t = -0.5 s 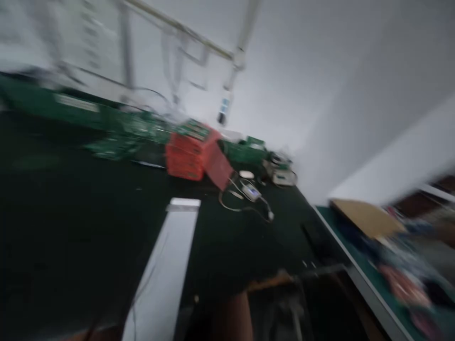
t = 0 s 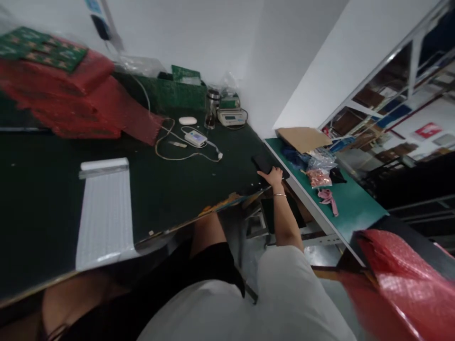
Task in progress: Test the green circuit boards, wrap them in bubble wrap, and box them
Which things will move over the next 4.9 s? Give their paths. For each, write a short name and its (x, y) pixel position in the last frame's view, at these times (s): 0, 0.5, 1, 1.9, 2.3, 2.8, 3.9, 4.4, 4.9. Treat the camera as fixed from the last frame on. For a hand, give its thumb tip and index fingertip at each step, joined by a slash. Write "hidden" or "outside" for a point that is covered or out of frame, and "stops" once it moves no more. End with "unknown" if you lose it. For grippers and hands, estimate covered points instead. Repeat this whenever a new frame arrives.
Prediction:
black smartphone: (269, 167) (216, 185) (119, 231) (120, 227) (109, 225) (110, 228) (137, 229) (130, 230) (125, 221)
right hand: (260, 172)/(274, 167) (206, 204)/(217, 187) (121, 280)/(119, 248) (92, 291)/(97, 252) (81, 310)/(90, 267) (121, 268)/(131, 218) (96, 261)/(97, 216) (110, 253)/(106, 219) (140, 217)/(125, 226)

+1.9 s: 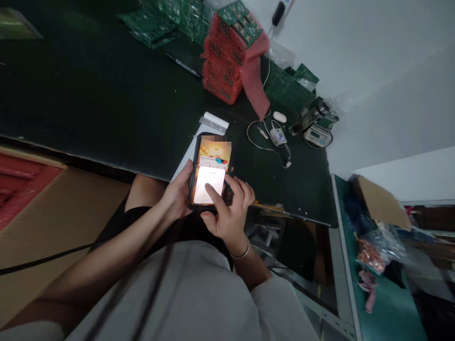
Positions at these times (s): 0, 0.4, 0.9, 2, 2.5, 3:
black smartphone: (210, 173) (209, 169) (209, 171) (216, 181) (214, 180) (215, 172)
left hand: (193, 158)/(221, 165) (190, 154)/(221, 160) (191, 155)/(221, 161) (201, 171)/(221, 170) (200, 167)/(221, 168) (198, 156)/(219, 164)
right hand: (196, 211)/(204, 185) (185, 218)/(196, 192) (209, 208)/(238, 180) (204, 192)/(221, 163) (220, 196)/(225, 169) (239, 182)/(219, 178)

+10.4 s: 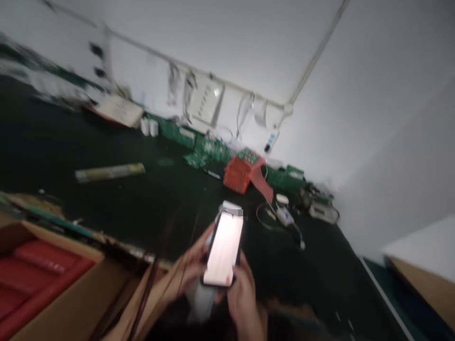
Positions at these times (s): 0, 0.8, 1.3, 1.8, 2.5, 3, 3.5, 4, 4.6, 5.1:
black smartphone: (224, 248) (234, 233) (235, 234) (235, 235) stops
left hand: (209, 267)/(216, 224) (230, 263)/(219, 213) (226, 258)/(225, 215) (225, 257)/(226, 219) (223, 247)/(224, 216) (225, 242)/(224, 217) (226, 262)/(228, 219) (225, 266)/(228, 220) (226, 263)/(229, 224) (226, 258)/(226, 219)
right hand: (230, 252)/(229, 237) (235, 257)/(239, 238) (238, 250)/(238, 242) (235, 258)/(237, 242) (235, 265)/(236, 242) (234, 265)/(237, 243) (232, 261)/(238, 246) (237, 258)/(239, 245) (241, 256)/(239, 246) (235, 260)/(238, 245)

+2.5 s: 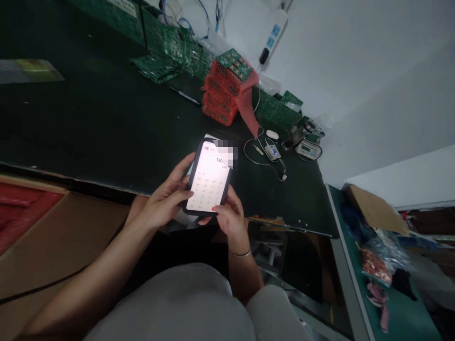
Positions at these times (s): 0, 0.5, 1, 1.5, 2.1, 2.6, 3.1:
left hand: (196, 190)/(196, 154) (198, 185)/(197, 156) (200, 205)/(201, 158) (200, 208)/(202, 160) (201, 206)/(204, 164) (201, 201)/(199, 158) (201, 201)/(198, 156)
right hand: (212, 206)/(214, 183) (212, 206)/(216, 183) (208, 202)/(216, 186) (215, 199)/(218, 184) (220, 197)/(218, 185) (213, 201)/(216, 185) (213, 211)/(215, 185)

